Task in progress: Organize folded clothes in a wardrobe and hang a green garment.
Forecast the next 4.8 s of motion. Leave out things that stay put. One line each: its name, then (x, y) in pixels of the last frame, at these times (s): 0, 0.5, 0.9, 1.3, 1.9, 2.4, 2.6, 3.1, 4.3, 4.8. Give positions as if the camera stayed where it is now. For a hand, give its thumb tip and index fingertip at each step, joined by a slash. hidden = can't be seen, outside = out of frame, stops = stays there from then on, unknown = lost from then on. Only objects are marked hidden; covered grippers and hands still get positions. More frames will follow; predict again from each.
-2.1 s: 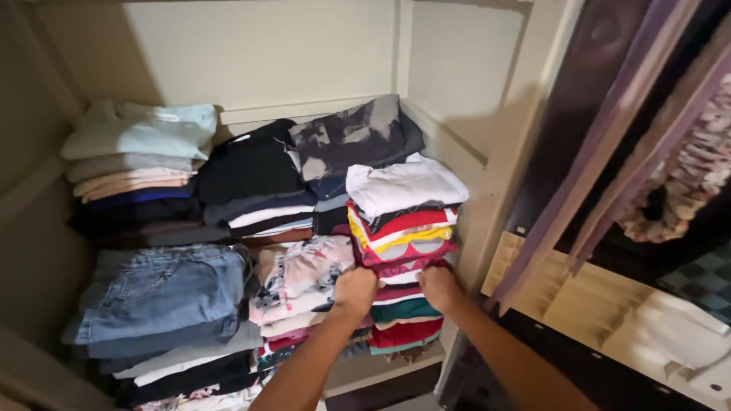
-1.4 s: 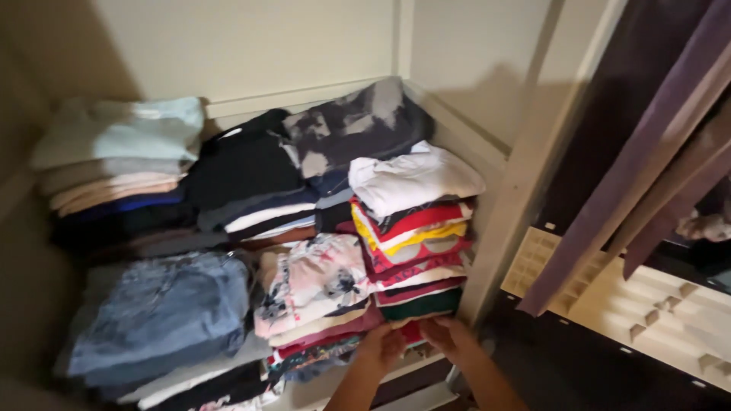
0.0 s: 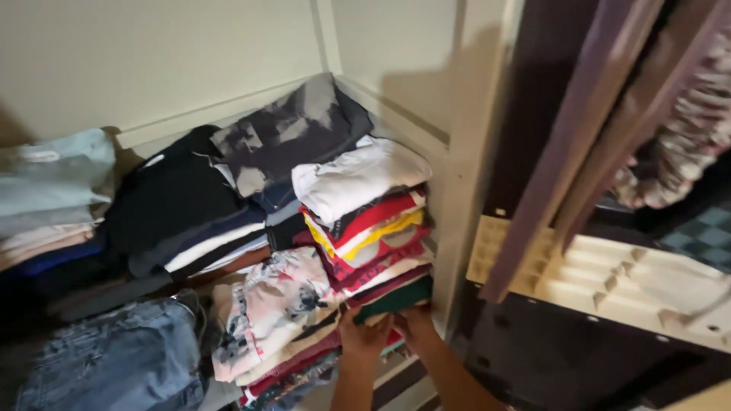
stack of colorful folded shirts: (368, 234) (362, 226) (360, 229) (363, 236) (389, 248) (393, 202) stops
left hand: (356, 302)/(371, 293) (347, 306)/(352, 288) (347, 308)/(351, 289) (356, 317)/(366, 305) (386, 339)/(379, 331) (358, 384)/(357, 372) (280, 368)/(281, 346) (276, 325)/(266, 288) (202, 278)/(184, 262) outside/(156, 402)
right hand: (406, 304)/(395, 294) (393, 306)/(385, 299) (397, 330)/(390, 324) (402, 315)/(402, 316) (405, 337)/(405, 326) (427, 309)/(407, 302) (393, 321)/(389, 330) (323, 302)/(293, 278) (337, 179)/(344, 160) (181, 352)/(109, 322)

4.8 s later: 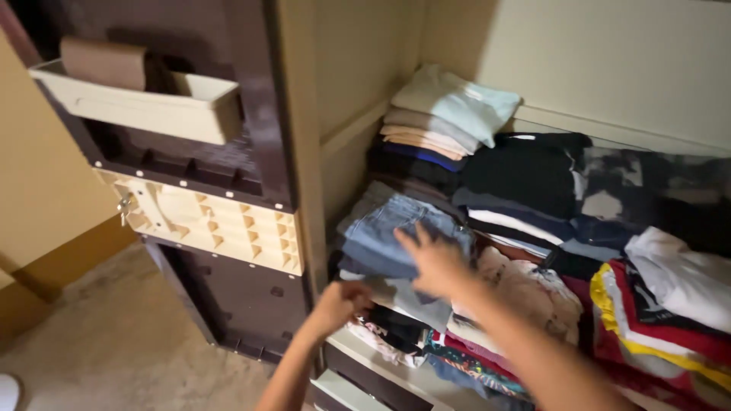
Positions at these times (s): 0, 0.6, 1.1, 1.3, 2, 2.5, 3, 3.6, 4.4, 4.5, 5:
left hand: (364, 299)/(372, 292) (381, 263)/(395, 262) (365, 302)/(365, 313) (367, 276)/(354, 278) (382, 229)/(379, 216) (402, 226)/(395, 206) (493, 330)/(495, 293) outside unknown
right hand: (415, 280)/(398, 224) (413, 271)/(386, 233) (419, 284)/(388, 238) (407, 271)/(383, 232) (381, 234)/(391, 209) (416, 230)/(420, 211) (501, 315)/(516, 286) outside unknown

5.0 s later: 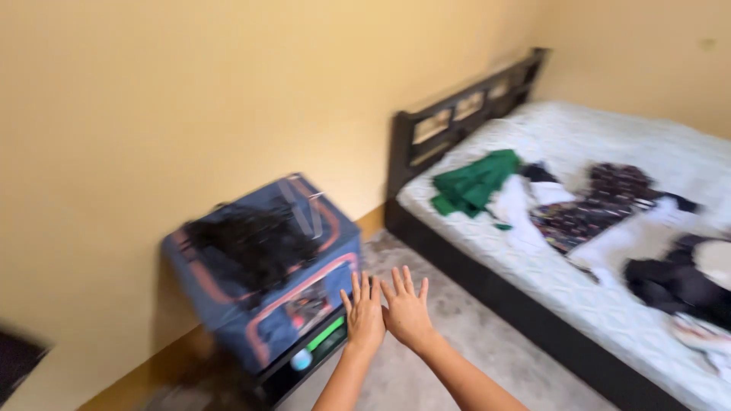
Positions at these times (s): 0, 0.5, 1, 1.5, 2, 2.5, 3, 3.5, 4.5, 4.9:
green pleated skirt: (476, 182) (476, 182) (476, 182) (476, 182) (476, 182) (476, 182) (476, 182) (474, 164) (543, 96) (539, 105)
left hand: (377, 306)/(374, 276) (510, 294)/(511, 261) (565, 259)/(577, 235) (619, 241)/(624, 223) (566, 206)/(559, 185) (502, 181)/(499, 163) (476, 181)/(474, 165) (467, 172)/(460, 163) (521, 76)/(530, 68) (508, 73)/(511, 64)
right hand: (383, 308)/(383, 279) (515, 296)/(525, 269) (572, 258)/(587, 242) (625, 238)/(636, 223) (572, 201)/(572, 187) (509, 184)/(511, 171) (485, 182)/(493, 171) (474, 153)/(476, 158) (580, 78)/(579, 74) (578, 70)/(582, 66)

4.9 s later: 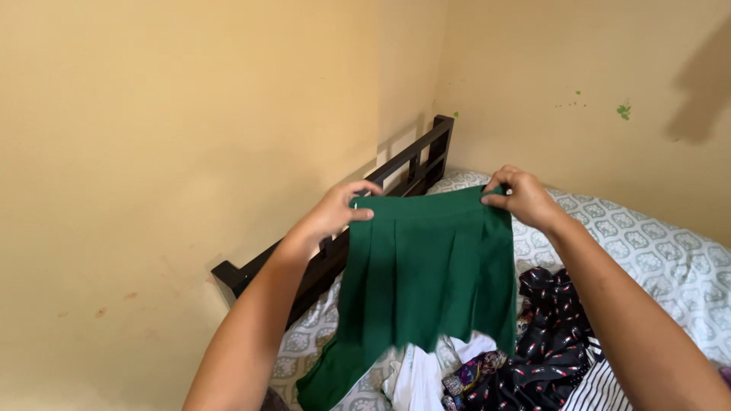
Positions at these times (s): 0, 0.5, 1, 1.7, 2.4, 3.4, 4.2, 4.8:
green pleated skirt: (428, 272) (441, 296) (413, 309) outside outside outside outside outside
left hand: (372, 216)/(376, 199) (440, 230)/(426, 212) (404, 260)/(404, 225) outside unknown
right hand: (484, 201)/(490, 195) (433, 209)/(440, 212) (434, 259)/(424, 238) outside outside outside outside outside

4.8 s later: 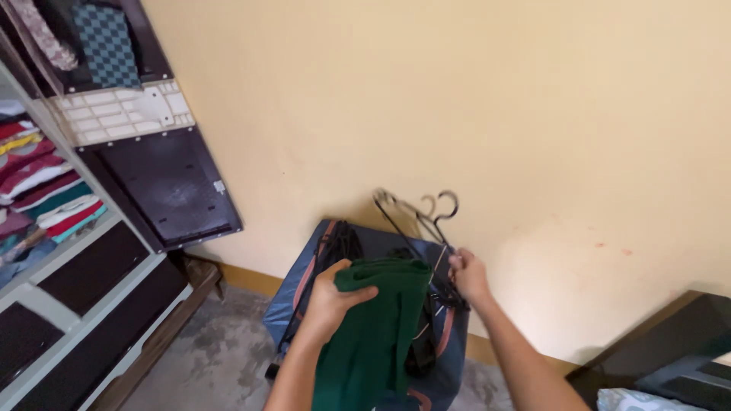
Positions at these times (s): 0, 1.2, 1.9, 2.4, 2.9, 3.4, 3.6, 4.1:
green pleated skirt: (368, 333) outside hidden hidden hidden hidden hidden hidden
black plastic hanger: (423, 234) outside hidden hidden hidden hidden hidden hidden
left hand: (377, 291)/(364, 279) outside unknown
right hand: (451, 256)/(449, 262) outside unknown

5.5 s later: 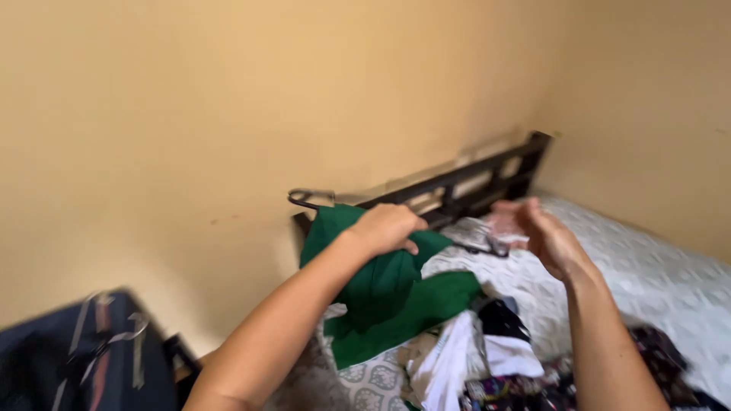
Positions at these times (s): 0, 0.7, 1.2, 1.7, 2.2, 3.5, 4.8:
green pleated skirt: (368, 268) (222, 342) outside hidden hidden hidden hidden
black plastic hanger: (400, 219) (176, 248) outside hidden hidden hidden hidden
left hand: (416, 253)/(418, 232) (250, 293)/(237, 263) outside unknown
right hand: (534, 199)/(505, 201) (286, 223)/(288, 235) outside unknown

